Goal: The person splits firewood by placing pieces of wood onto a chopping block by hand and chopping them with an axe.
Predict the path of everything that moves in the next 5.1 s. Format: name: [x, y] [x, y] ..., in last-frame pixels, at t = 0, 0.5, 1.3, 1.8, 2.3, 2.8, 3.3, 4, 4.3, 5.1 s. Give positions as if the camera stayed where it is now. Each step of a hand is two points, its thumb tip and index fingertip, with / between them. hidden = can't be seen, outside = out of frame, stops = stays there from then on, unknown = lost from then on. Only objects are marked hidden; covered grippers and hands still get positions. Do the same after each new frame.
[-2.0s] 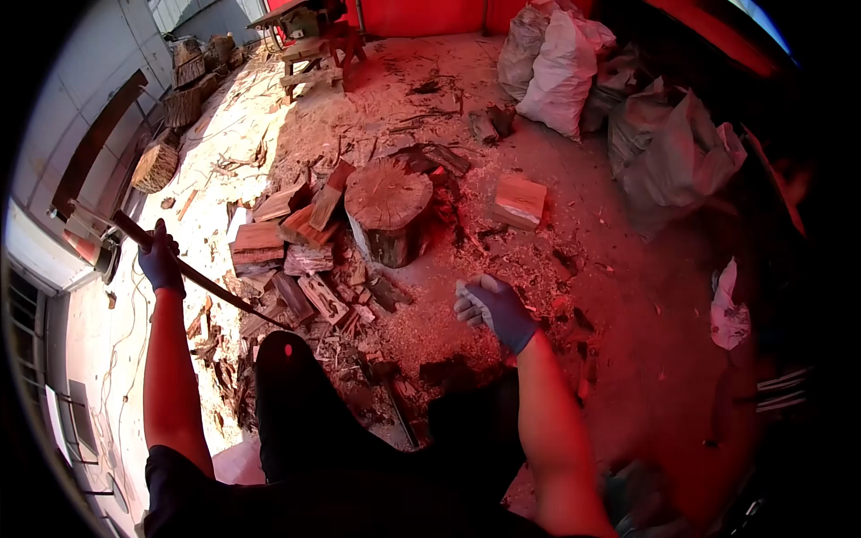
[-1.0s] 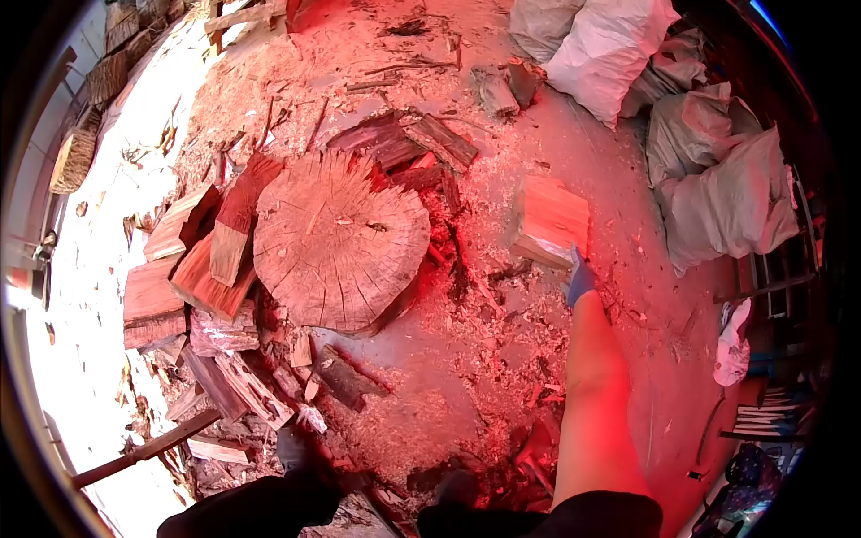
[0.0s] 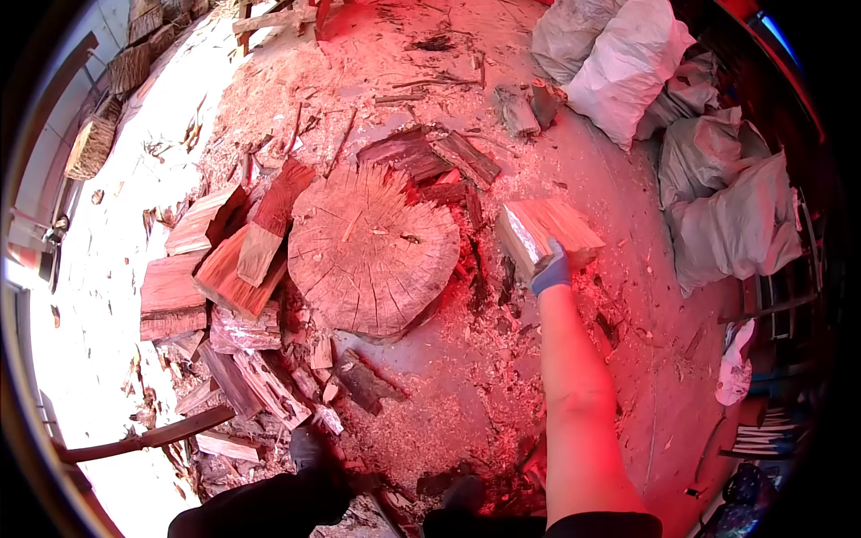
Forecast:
long-handled splitting axe: [124, 445] [100, 455] hidden hidden hidden outside hidden [384, 516] [386, 465] hidden
wide reddish wood block: [548, 237] [470, 150] [336, 228] stops
right hand: [550, 238]/[555, 261] [556, 190]/[570, 76] [360, 479]/[372, 401] unknown

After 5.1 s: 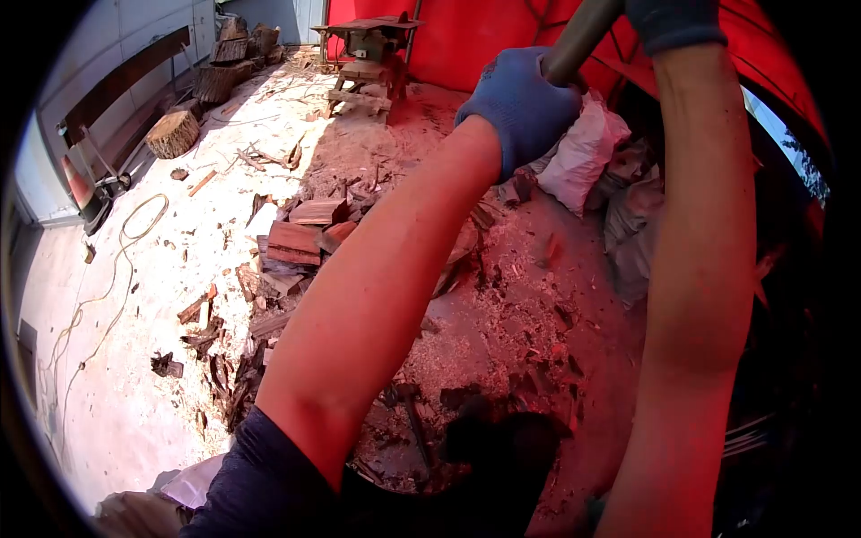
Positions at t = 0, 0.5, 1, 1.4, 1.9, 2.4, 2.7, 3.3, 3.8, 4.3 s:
long-handled splitting axe: [592, 27] [420, 312] [426, 307] [448, 324] [496, 375] [587, 310] [593, 290] [593, 266] [589, 272] [567, 285]
wedge-shaped split wood piece: [379, 219] [379, 219] [379, 219] [379, 219] [379, 219] [379, 219] [387, 209] [367, 210] [435, 219] [440, 215]
left hand: [573, 94]/[571, 87] [434, 417]/[428, 422] [429, 415]/[419, 417] [456, 415]/[452, 418] [543, 452]/[527, 413] [400, 280]/[388, 274] [396, 229]/[393, 207] [388, 179]/[378, 169] [426, 201]/[437, 178] [460, 214]/[456, 191]

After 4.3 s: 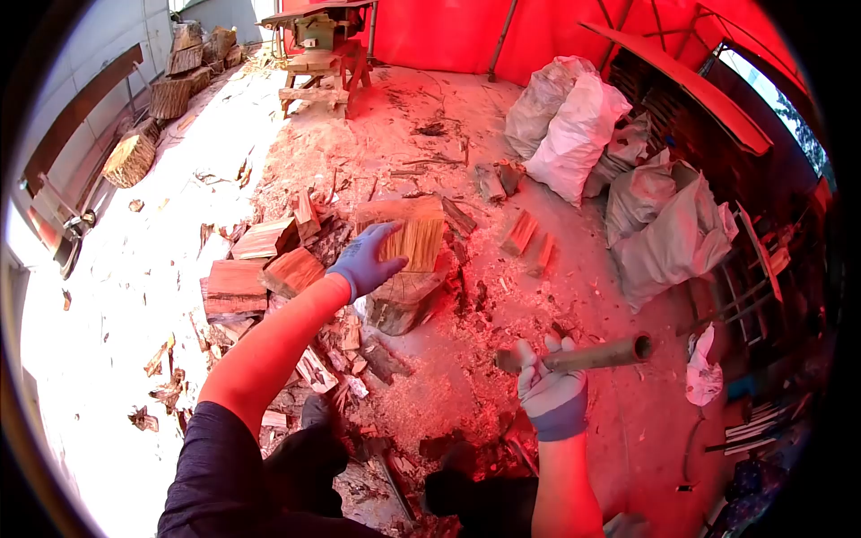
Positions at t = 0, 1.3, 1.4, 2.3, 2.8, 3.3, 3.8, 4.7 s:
long-handled splitting axe: [565, 360] hidden hidden [415, 351] [511, 382] [530, 343] [549, 303] [547, 276]
wedge-shaped split wood piece: [401, 235] [341, 200] [341, 200] [341, 200] [341, 200] [341, 200] [341, 200] [339, 193]
left hand: [406, 262]/[400, 225] [558, 487]/[560, 461] [587, 379]/[597, 345] [420, 472]/[411, 472] [498, 524]/[479, 494] [318, 316]/[309, 302] [338, 241]/[327, 231] [333, 195]/[338, 207]

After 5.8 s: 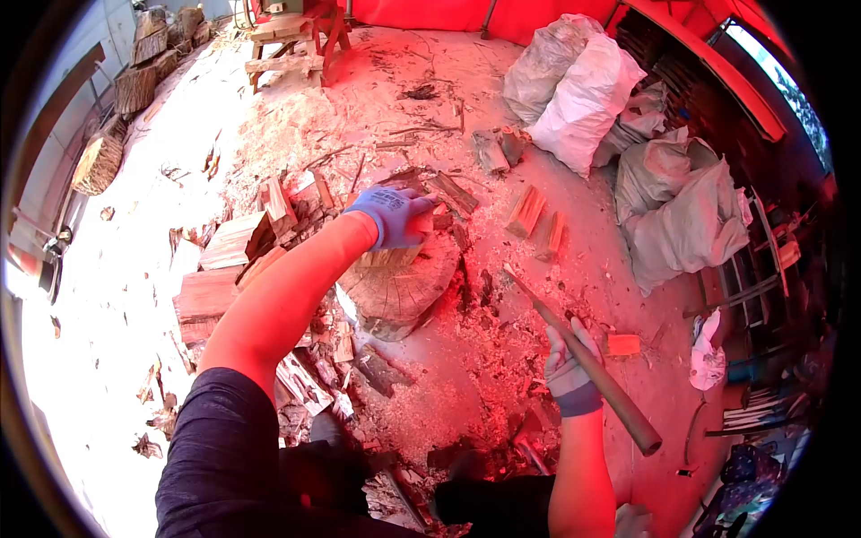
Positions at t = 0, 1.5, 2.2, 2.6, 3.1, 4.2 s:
long-handled splitting axe: [576, 347] hidden [437, 396] [464, 446] [530, 404] [544, 339]
wedge-shaped split wood piece: [397, 231] [290, 260] [290, 260] [290, 260] [290, 260] [293, 218]
left hand: [420, 240]/[428, 198] outside [443, 509]/[431, 502] outside [290, 334]/[277, 323] [288, 224]/[284, 214]

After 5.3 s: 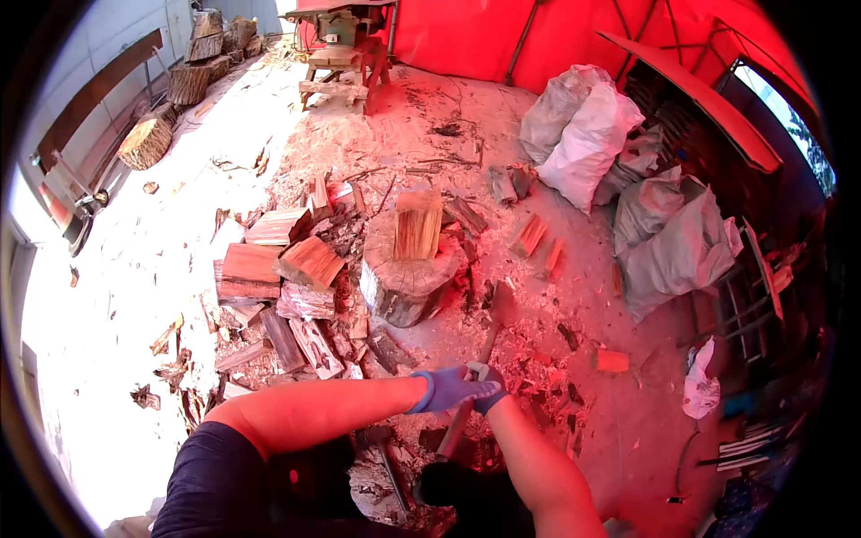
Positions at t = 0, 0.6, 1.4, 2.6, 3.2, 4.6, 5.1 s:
long-handled splitting axe: [478, 366] [548, 387] [417, 350] [479, 353] [476, 341] [468, 345] [449, 368]
wedge-shaped split wood piece: [417, 225] [417, 225] [417, 225] [417, 225] [349, 334] [349, 226] [349, 226]
left hand: [491, 392]/[482, 387] [495, 528]/[491, 503] [437, 462]/[428, 471] [314, 375]/[295, 358] [346, 336]/[327, 331] [417, 310]/[413, 297] [445, 464]/[431, 465]
right hand: [467, 366]/[468, 374] [504, 427]/[507, 431] [402, 385]/[410, 386] [487, 353]/[472, 360] [463, 379]/[470, 382] [447, 371]/[456, 378] [422, 380]/[428, 380]

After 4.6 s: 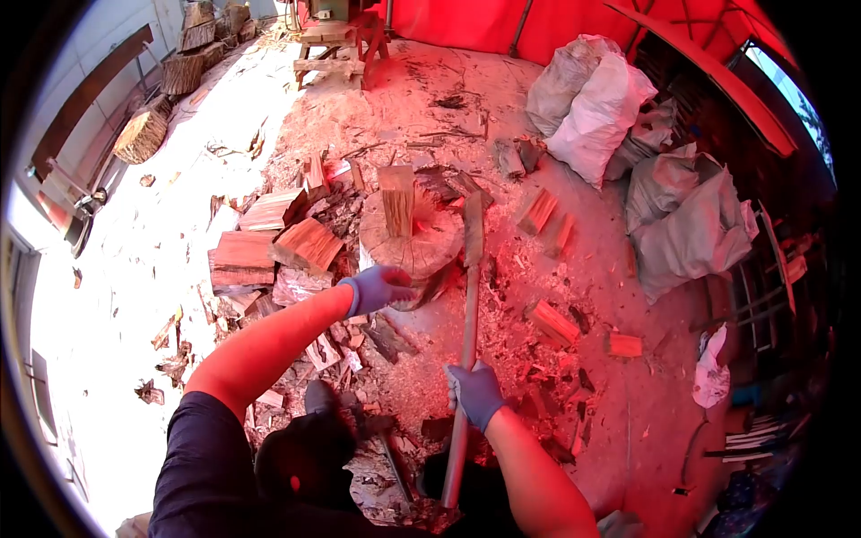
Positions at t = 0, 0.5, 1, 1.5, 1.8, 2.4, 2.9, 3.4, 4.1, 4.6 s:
long-handled splitting axe: [470, 336] [448, 362] [591, 22] [398, 330] [402, 330] [412, 325] [495, 363] [509, 346] [495, 339] [497, 346]
thick orange wood chunk: [307, 246] [307, 246] [307, 246] [307, 246] [307, 246] [307, 246] [307, 246] [307, 246] [298, 237] [385, 187]
left hand: [413, 298]/[409, 283] [444, 465]/[429, 465] [472, 407]/[472, 389] [431, 458]/[431, 459] [435, 450]/[430, 446] [433, 457]/[420, 447] [371, 355]/[364, 310] [313, 269]/[292, 272] [286, 235]/[280, 242] [368, 183]/[375, 151]
right hand: [446, 365]/[456, 373] [420, 374]/[426, 373] [276, 316]/[367, 331] [385, 367]/[396, 370] [389, 361]/[401, 364] [400, 366]/[405, 373] [479, 346]/[484, 351] [508, 344]/[522, 354] [487, 344]/[501, 352] [486, 340]/[497, 346]

